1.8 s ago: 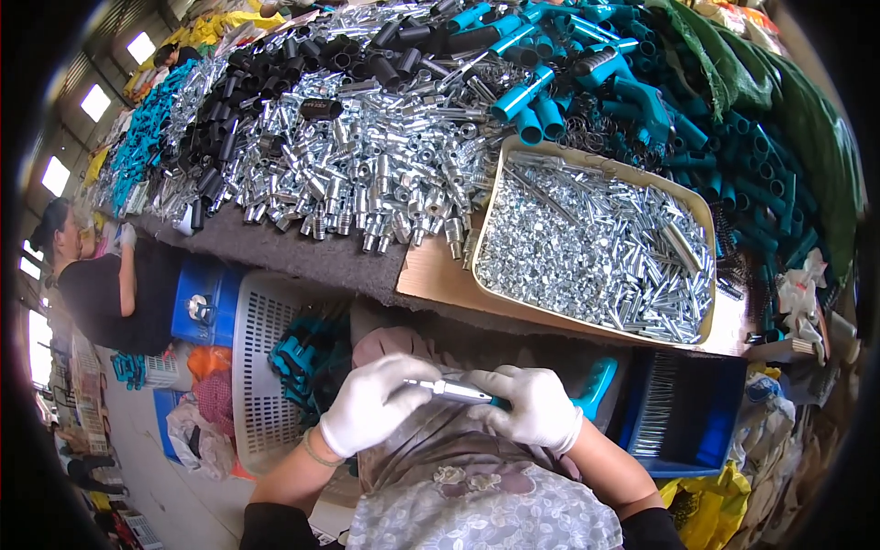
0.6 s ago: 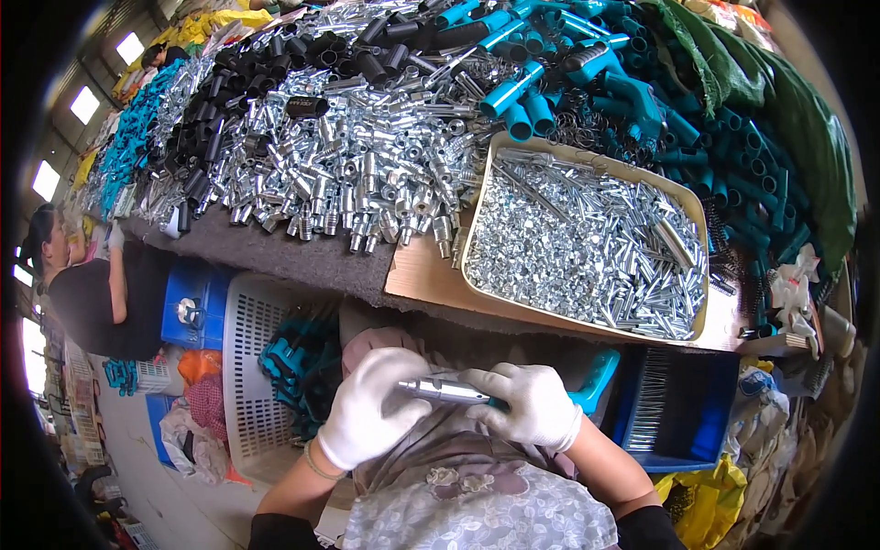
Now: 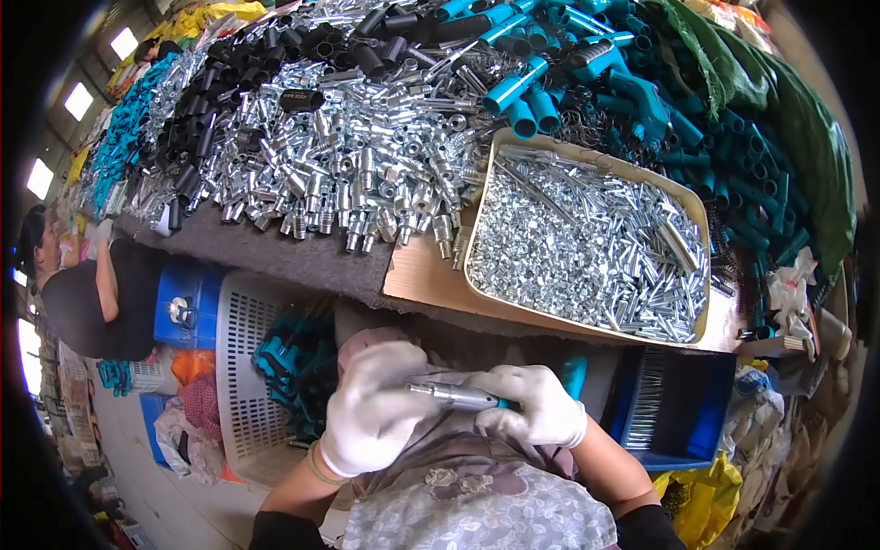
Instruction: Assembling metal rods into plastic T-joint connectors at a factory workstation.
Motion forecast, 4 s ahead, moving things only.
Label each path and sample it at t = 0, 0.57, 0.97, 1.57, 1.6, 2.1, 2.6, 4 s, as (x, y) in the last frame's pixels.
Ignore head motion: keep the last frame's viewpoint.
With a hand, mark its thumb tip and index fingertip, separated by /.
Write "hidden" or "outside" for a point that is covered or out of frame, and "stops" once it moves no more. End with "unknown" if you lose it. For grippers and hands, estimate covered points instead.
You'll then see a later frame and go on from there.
teal tool assembly with silver nozzle: (495, 401) (441, 387) (450, 391) (476, 369) (476, 368) (479, 369) (452, 357) hidden
left hand: (433, 419)/(432, 389) (407, 440)/(418, 387) (454, 403)/(447, 376) (484, 380)/(469, 361) (484, 380)/(470, 361) (476, 370)/(468, 367) (446, 373)/(433, 348) (346, 271)/(363, 241)
right hand: (478, 428)/(469, 384) (514, 326)/(502, 319) (534, 412)/(526, 401) (486, 362)/(481, 347) (471, 346)/(467, 331) (464, 344)/(464, 330) (486, 333)/(479, 317) (513, 170)/(501, 159)

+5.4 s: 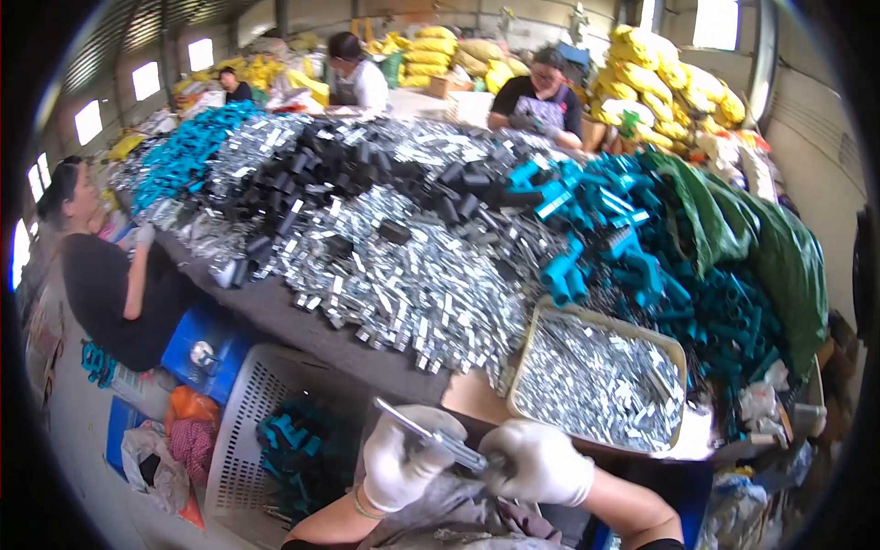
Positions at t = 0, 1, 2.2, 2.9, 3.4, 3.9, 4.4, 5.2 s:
slotted metal tube with spring: (437, 439) (486, 483) (507, 497) (493, 504) (498, 501) (507, 486) (455, 468) (478, 494)
thin metal rod: hidden hidden hidden hidden hidden (566, 491) (490, 489) (556, 482)
left hand: (455, 455)/(438, 426) (491, 489)/(481, 443) (495, 512)/(505, 488) (485, 515)/(490, 499) (496, 512)/(498, 495) (505, 506)/(505, 479) (452, 485)/(447, 461) (477, 510)/(478, 488)
right hand: (484, 463)/(490, 443) (582, 341)/(581, 334) (535, 497)/(512, 496) (621, 474)/(620, 466) (624, 475)/(628, 469) (574, 494)/(578, 485) (490, 498)/(481, 484) (565, 485)/(562, 479)

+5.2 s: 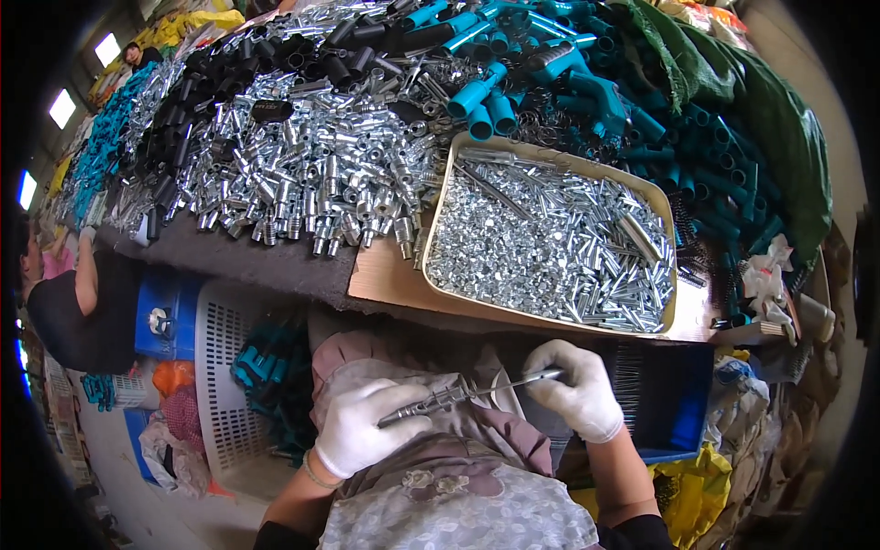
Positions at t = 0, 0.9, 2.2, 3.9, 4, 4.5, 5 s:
slotted metal tube with spring: (424, 404) (435, 418) (443, 402) (435, 424) (429, 424) hidden hidden
thin metal rod: (523, 381) (481, 402) hidden hidden hidden hidden hidden
teal plastic T-joint connector: hidden hidden (650, 125) (499, 409) (476, 413) (469, 429) (478, 422)
left hand: (427, 424)/(421, 396) (434, 438)/(431, 411) (445, 419)/(439, 397) (448, 440)/(450, 404) (450, 443)/(455, 399) (456, 456)/(465, 414) (472, 440)/(480, 400)
right hand: (534, 385)/(530, 375) (472, 411)/(473, 390) (642, 144)/(644, 138) (519, 419)/(508, 392) (499, 425)/(490, 400) (481, 432)/(465, 408) (509, 404)/(498, 380)

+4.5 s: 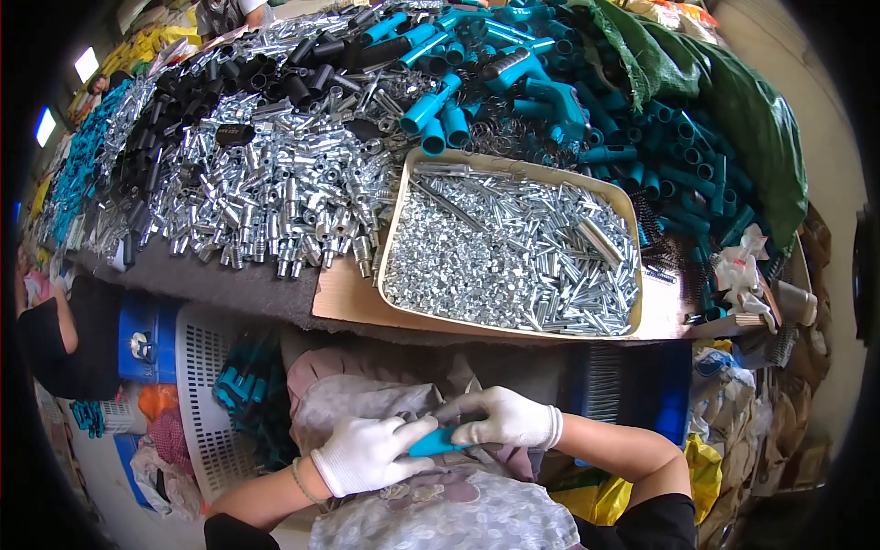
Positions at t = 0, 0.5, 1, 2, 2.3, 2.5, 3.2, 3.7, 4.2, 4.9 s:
teal plastic T-joint connector: (440, 440) (446, 432) (446, 413) (420, 427) (442, 432) (439, 431) (446, 413) (435, 411) (430, 429) (440, 407)
left hand: (430, 466)/(433, 425) (443, 451)/(447, 411) (428, 441)/(433, 399) (424, 443)/(426, 403) (427, 454)/(434, 415) (426, 452)/(435, 412) (429, 442)/(433, 401) (421, 434)/(423, 395) (427, 442)/(437, 384) (428, 436)/(426, 396)
right hand: (451, 442)/(435, 419) (473, 414)/(461, 391) (540, 302)/(546, 290) (441, 425)/(444, 410) (441, 440)/(453, 435) (439, 433)/(446, 432) (492, 281)/(500, 271) (484, 340)/(479, 330) (435, 420)/(443, 403) (488, 336)/(494, 317)

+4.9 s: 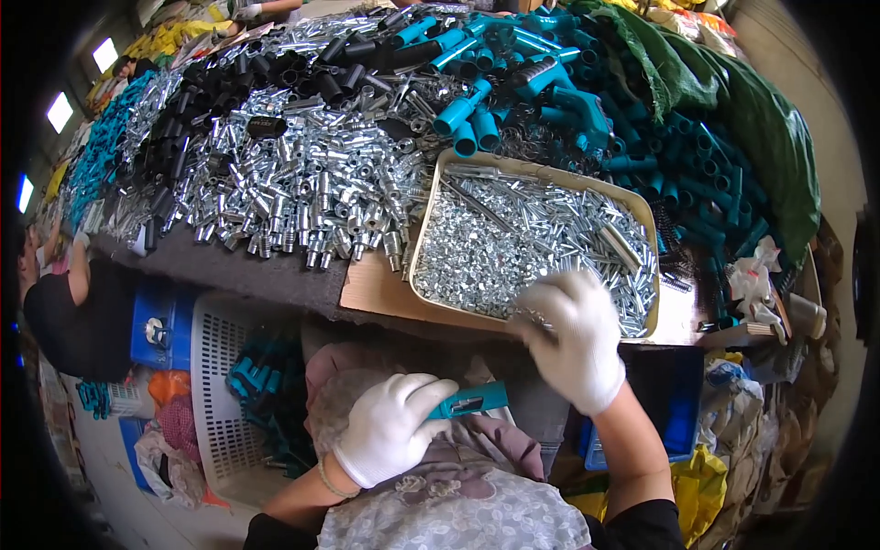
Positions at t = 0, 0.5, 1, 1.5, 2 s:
teal plastic T-joint connector: (462, 401) (456, 399) (436, 371) (439, 367) (372, 357)
left hand: (447, 430)/(449, 390) (445, 427)/(440, 389) (422, 396)/(435, 372) (428, 403)/(422, 368) (338, 388)/(391, 354)
right hand: (513, 332)/(520, 314) (523, 287)/(532, 277) (488, 366)/(488, 360) (429, 392)/(445, 368) (382, 301)/(383, 274)

